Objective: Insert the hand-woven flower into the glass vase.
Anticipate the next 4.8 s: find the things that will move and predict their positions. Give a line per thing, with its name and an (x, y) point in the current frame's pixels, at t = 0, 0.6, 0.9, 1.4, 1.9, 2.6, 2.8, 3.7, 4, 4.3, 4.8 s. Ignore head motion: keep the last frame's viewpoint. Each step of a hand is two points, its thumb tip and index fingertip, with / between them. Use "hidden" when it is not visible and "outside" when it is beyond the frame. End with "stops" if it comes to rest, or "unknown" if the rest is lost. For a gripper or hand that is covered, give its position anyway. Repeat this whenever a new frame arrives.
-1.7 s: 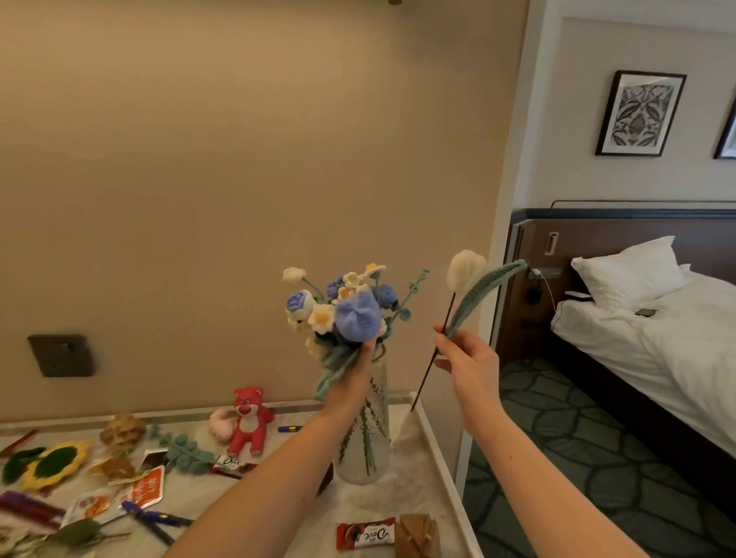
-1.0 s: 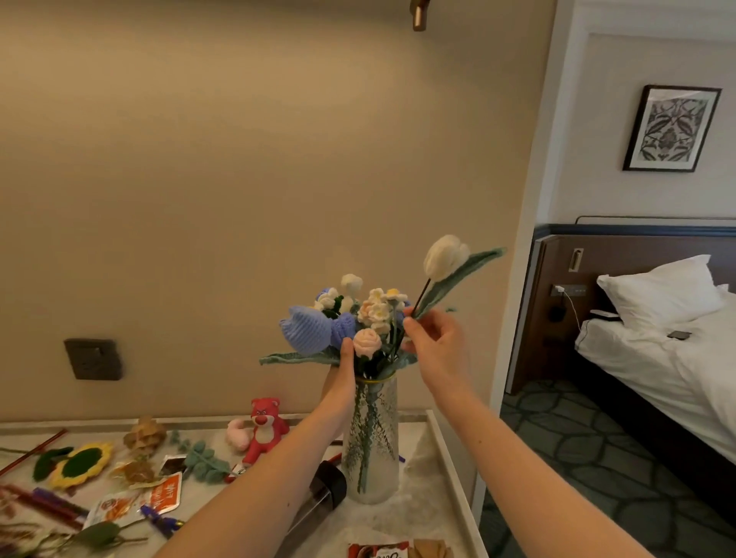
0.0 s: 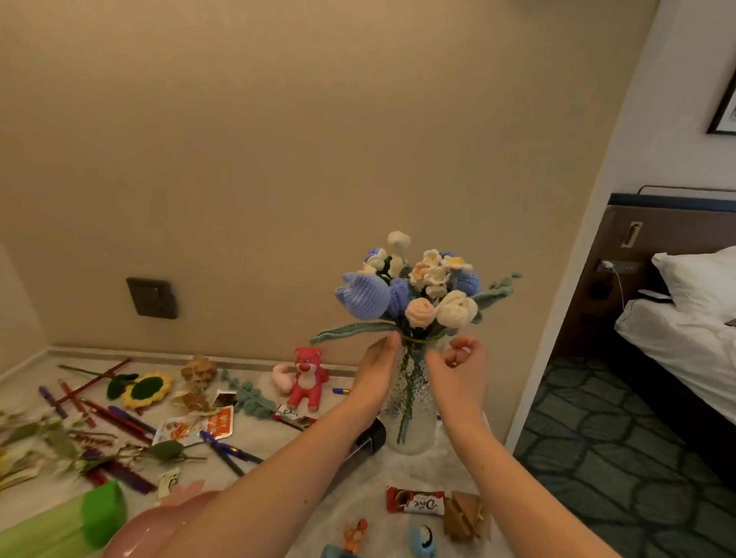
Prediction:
green crocheted eucalyptus sprig: (252, 399) (252, 399) (252, 399) (246, 402) (210, 341) (98, 327) (104, 328) (161, 291) (212, 293) (259, 327) (299, 380)
crocheted sunflower: (146, 389) (146, 389) (146, 389) (146, 389) (146, 389) (138, 390) (139, 394) (175, 317) (228, 327) (281, 362) (359, 431)
left hand: (396, 330)/(404, 339) (255, 391)/(262, 384) (204, 408)/(213, 402) (219, 415)/(228, 409) (200, 348)/(211, 352) (81, 331)/(97, 342) (87, 333)/(102, 342) (140, 310)/(150, 310) (191, 320)/(201, 318) (252, 370)/(258, 371) (340, 480)/(343, 440)
right hand: (429, 352)/(447, 343) (300, 386)/(297, 383) (254, 413)/(260, 392) (272, 409)/(272, 396) (217, 380)/(201, 378) (137, 396)/(140, 369) (129, 406)/(139, 375) (171, 302)/(172, 317) (226, 304)/(230, 332) (275, 328)/(292, 359) (375, 426)/(376, 427)

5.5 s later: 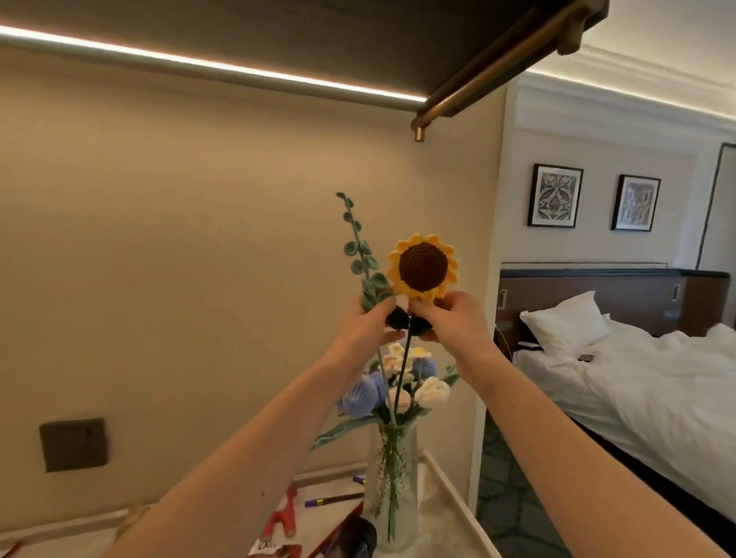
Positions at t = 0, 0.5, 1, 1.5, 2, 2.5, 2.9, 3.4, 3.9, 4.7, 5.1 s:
green crocheted eucalyptus sprig: (369, 274) (358, 247) (363, 273) (368, 309) (371, 333) (361, 342) (393, 327) stops
crocheted sunflower: (423, 267) (435, 234) (407, 289) (400, 324) (412, 339) (410, 339) (439, 324) stops
glass vase with crocheted flowers: (393, 483) (393, 483) (393, 483) (393, 483) (393, 483) (393, 483) (393, 483) (393, 483) (397, 481) (417, 435) (414, 445)
blue pen: (360, 481) (360, 481) (360, 481) (360, 481) (360, 481) (360, 481) (360, 481) (360, 481) (367, 480) (379, 480) (385, 514)
left hand: (395, 298)/(400, 296) (363, 259)/(369, 270) (365, 293)/(369, 295) (376, 333)/(376, 325) (381, 360)/(372, 349) (353, 322)/(339, 319) (303, 394)/(312, 393) (360, 441)/(371, 462) (378, 427)/(376, 456) (383, 498)/(393, 481) (388, 497)/(381, 494)
right hand: (409, 299)/(411, 307) (424, 257)/(425, 265) (402, 312)/(404, 316) (400, 346)/(411, 318) (402, 326)/(409, 312) (403, 323)/(411, 303) (482, 367)/(485, 354) (400, 444)/(420, 422) (379, 438)/(392, 406) (401, 397)/(414, 371) (400, 408)/(411, 381)

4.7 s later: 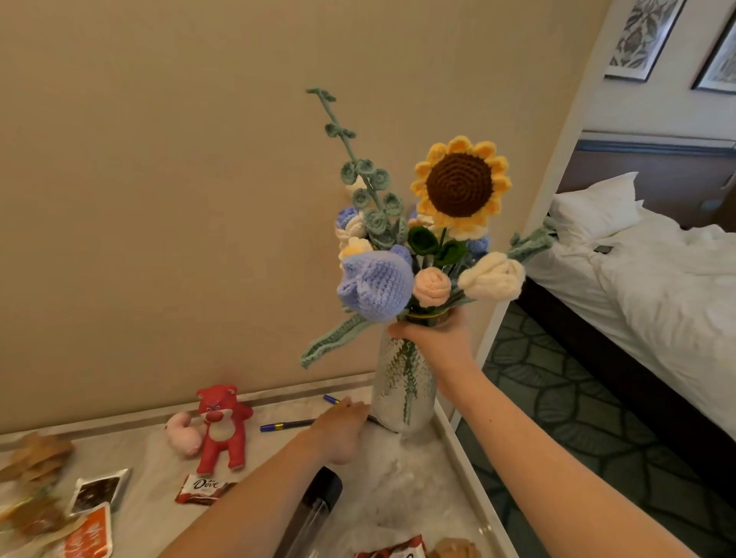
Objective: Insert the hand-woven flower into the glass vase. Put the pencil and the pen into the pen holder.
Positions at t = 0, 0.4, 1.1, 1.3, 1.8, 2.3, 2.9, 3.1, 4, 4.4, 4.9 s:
glass vase with crocheted flowers: (408, 377) (403, 390) (411, 398) (412, 395) (413, 394) (417, 383) (417, 383) (417, 383) hidden hidden hidden
gray bottle with black cap: (308, 518) (308, 518) (308, 518) (308, 518) (308, 518) (308, 518) (278, 526) (271, 525) outside hidden hidden
blue pen: (354, 411) (357, 457) (346, 449) (346, 449) (346, 449) (346, 449) (346, 449) (346, 449) (346, 449) hidden hidden
left hand: (357, 430)/(373, 406) (364, 432)/(356, 422) (402, 414)/(377, 382) (404, 410)/(380, 378) (390, 414)/(390, 407) (315, 461)/(324, 441) (303, 546)/(271, 476) (300, 530)/(269, 463) outside unknown
right hand: (390, 328)/(414, 290) (387, 343)/(407, 306) (399, 358)/(420, 317) (399, 353)/(424, 313) (399, 357)/(437, 320) (373, 442)/(374, 425) (316, 481)/(330, 452) (288, 466)/(312, 439) (35, 549)/(12, 535) outside unknown

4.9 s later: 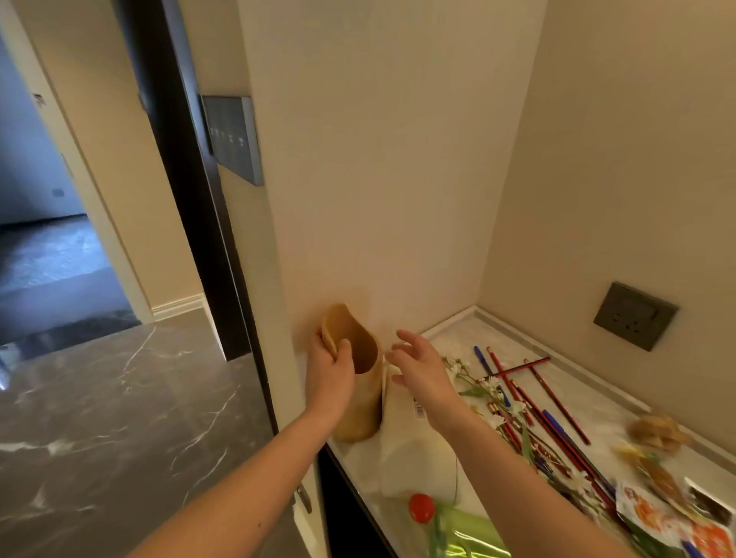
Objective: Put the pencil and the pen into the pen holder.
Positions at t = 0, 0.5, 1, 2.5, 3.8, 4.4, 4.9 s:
bamboo pen holder: (354, 377) (460, 286) (552, 280) (495, 297) stops
red pencil: (520, 367) (520, 367) (520, 367) (537, 368) (564, 372) (517, 374) (511, 371)
red pencil: (559, 405) (559, 405) (559, 405) (559, 405) (581, 394) (523, 394) (516, 390)
left hand: (345, 335)/(331, 320) (455, 248)/(462, 233) (520, 258)/(501, 241) (527, 365)/(526, 376) (562, 348)/(537, 324) (530, 361)/(538, 368) (524, 356)/(534, 366)
right hand: (389, 351)/(396, 330) (466, 289)/(454, 290) (576, 273)/(564, 275) (578, 308)/(565, 308) (564, 379)/(549, 377) (554, 427)/(557, 433) (551, 430)/(555, 433)

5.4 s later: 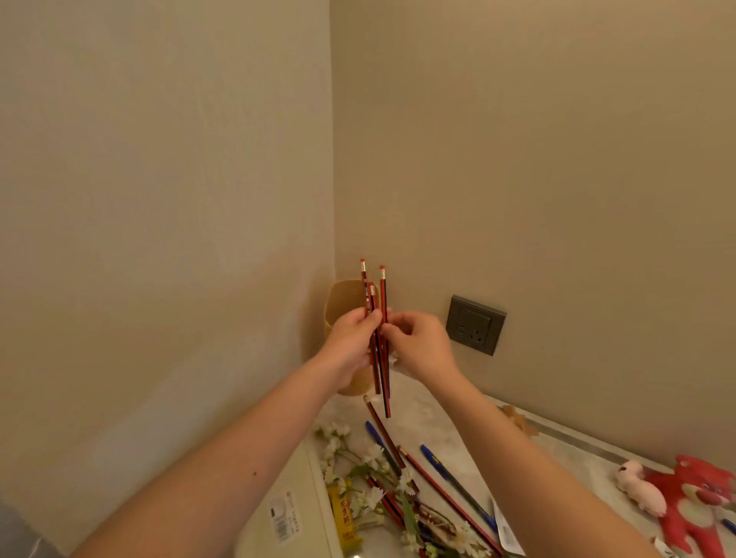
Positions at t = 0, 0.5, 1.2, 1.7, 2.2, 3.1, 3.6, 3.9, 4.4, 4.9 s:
red pencil: (370, 322) (365, 261) (375, 311) (375, 311) (375, 311) (375, 311) (375, 311) (375, 311) hidden hidden
red pencil: (378, 343) (369, 267) (360, 293) (354, 309) (354, 309) (354, 309) (354, 309) (354, 309) hidden hidden
red pencil: (385, 339) (378, 262) hidden hidden hidden hidden hidden hidden hidden hidden
red pencil: (388, 439) (388, 439) (388, 439) (388, 439) (387, 430) (421, 419) (418, 431) (407, 427) (369, 279) (360, 286)
red pencil: (450, 499) (450, 499) (450, 499) (430, 468) (405, 411) (439, 432) (429, 456) (418, 452) (372, 293) hidden
blue pen: (458, 487) (458, 487) (458, 487) hidden hidden hidden (464, 495) (448, 449) (380, 282) (373, 296)
left hand: (380, 312)/(394, 312) (373, 258)/(384, 253) (374, 319)/(364, 306) (396, 411)/(400, 399) (372, 431)/(374, 398) (426, 393)/(438, 400) (415, 393)/(426, 403) (409, 397)/(423, 398) (379, 269)/(391, 268) (371, 297)/(381, 281)
right hand: (384, 325)/(373, 326) (375, 265)/(366, 259) (394, 402)/(387, 396) (427, 465)/(425, 468) (392, 433)/(398, 434) (418, 412)/(408, 420) (449, 477)/(458, 472) (440, 437)/(445, 443) (382, 279)/(379, 271) (374, 303)/(371, 293)

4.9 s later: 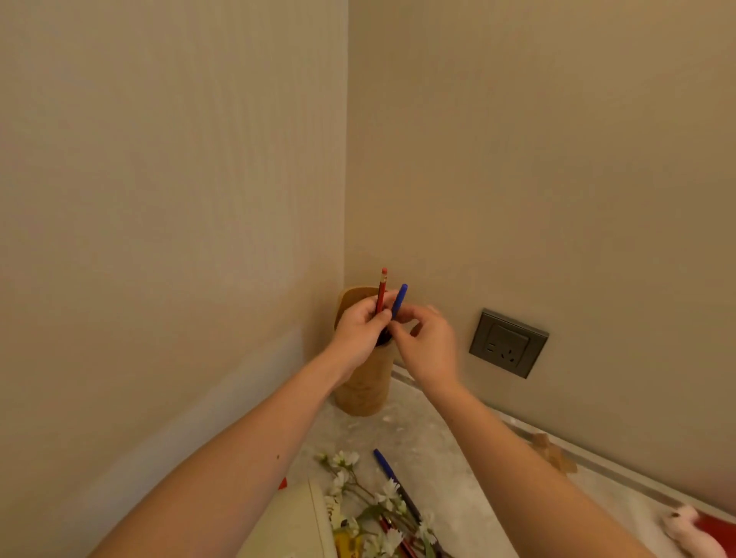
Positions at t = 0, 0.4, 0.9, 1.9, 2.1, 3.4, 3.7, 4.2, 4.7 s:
white blossom branch: (385, 512) (385, 512) (385, 512) (520, 513) (518, 519) outside stops
red pencil: hidden hidden hidden (492, 520) (508, 531) (506, 447) (502, 533) (472, 539) outside
blue pen: (398, 486) (398, 486) (398, 486) (398, 486) (398, 486) (412, 505) (481, 525) (463, 525) (410, 540)
left hand: (388, 311)/(400, 293) (377, 341)/(368, 293) (445, 541)/(461, 523) (456, 520)/(468, 514) (465, 527)/(480, 523) (433, 508)/(445, 493) (486, 526)/(500, 514) (446, 468)/(435, 458) (415, 479)/(425, 503)
right hand: (392, 319)/(388, 306) (407, 373)/(402, 350) outside/(456, 532) (529, 518)/(513, 496) (524, 509)/(514, 490) (510, 449)/(494, 437) (478, 489)/(470, 504) (450, 503)/(433, 500) outside

